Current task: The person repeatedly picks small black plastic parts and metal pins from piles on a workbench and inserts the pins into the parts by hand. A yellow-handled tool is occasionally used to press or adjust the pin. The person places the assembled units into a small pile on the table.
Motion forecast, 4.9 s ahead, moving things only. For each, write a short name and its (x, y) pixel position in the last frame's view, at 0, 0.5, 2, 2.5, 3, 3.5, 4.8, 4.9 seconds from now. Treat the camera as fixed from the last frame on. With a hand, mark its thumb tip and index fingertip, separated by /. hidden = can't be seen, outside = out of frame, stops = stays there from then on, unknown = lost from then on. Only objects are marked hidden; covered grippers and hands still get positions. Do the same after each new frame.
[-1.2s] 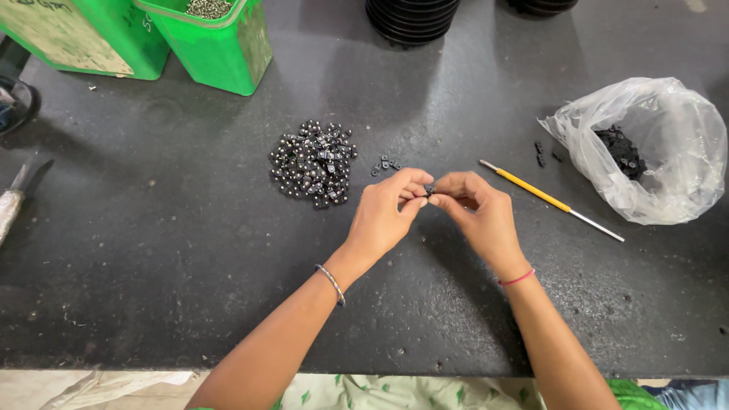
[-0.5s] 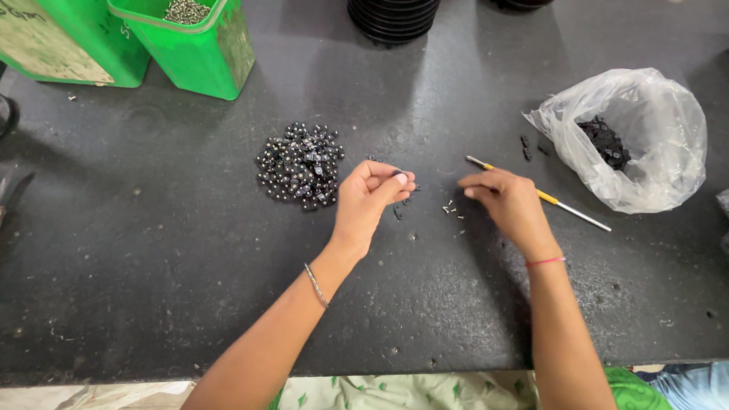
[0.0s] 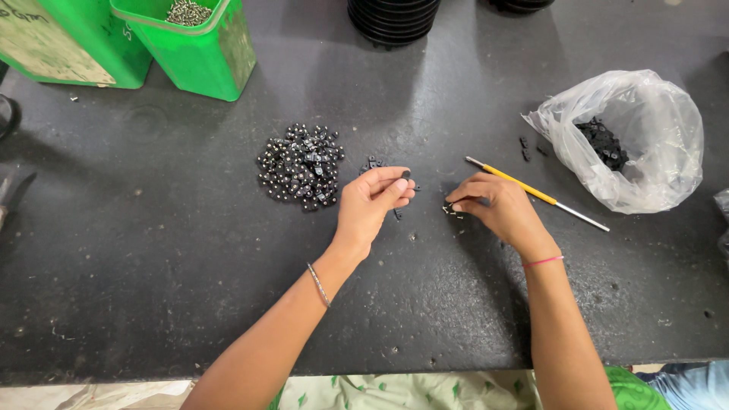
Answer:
small black plastic part: (406, 175) (421, 192) hidden hidden hidden hidden hidden hidden
small black plastic part: hidden hidden (376, 197) (376, 198) (401, 187) (418, 196) (414, 187) (416, 189)
tiny metal pin: (449, 206) (424, 194) hidden hidden hidden hidden hidden hidden
tiny metal pin: hidden hidden hidden (448, 213) (428, 191) (421, 197) hidden hidden
left hand: (402, 183)/(405, 172) (417, 198)/(416, 194) (366, 182)/(371, 176) (376, 202)/(375, 197) (399, 192)/(399, 179) (414, 202)/(413, 194) stops
right hand: (455, 209)/(452, 199) (432, 198)/(432, 189) (473, 174)/(472, 165) (455, 221)/(454, 210) (434, 196)/(436, 187) (428, 201)/(430, 194) (447, 196)/(444, 186) (445, 192)/(441, 180)

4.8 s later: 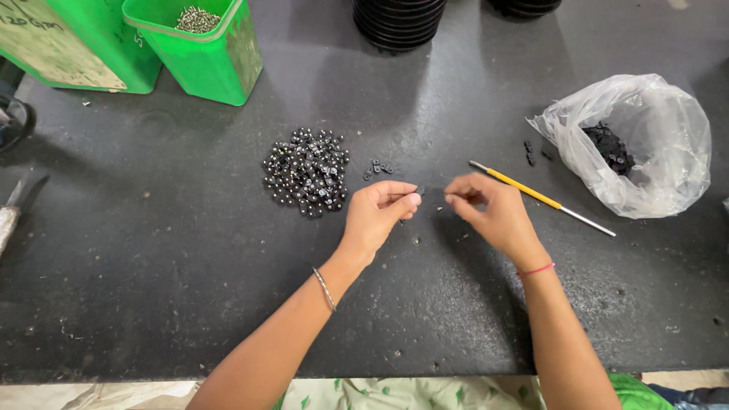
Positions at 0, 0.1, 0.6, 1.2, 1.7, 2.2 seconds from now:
small black plastic part: (419, 191) (421, 193) (425, 198) (430, 207) stops
tiny metal pin: (445, 194) (441, 188) (429, 199) (431, 207) hidden hidden
left hand: (416, 199)/(415, 190) (418, 201)/(416, 195) (421, 205)/(421, 200) stops
right hand: (452, 200)/(449, 190) (450, 196)/(446, 185) (434, 203)/(435, 197) (437, 209)/(434, 201) (437, 204)/(437, 199) (434, 202)/(436, 196)

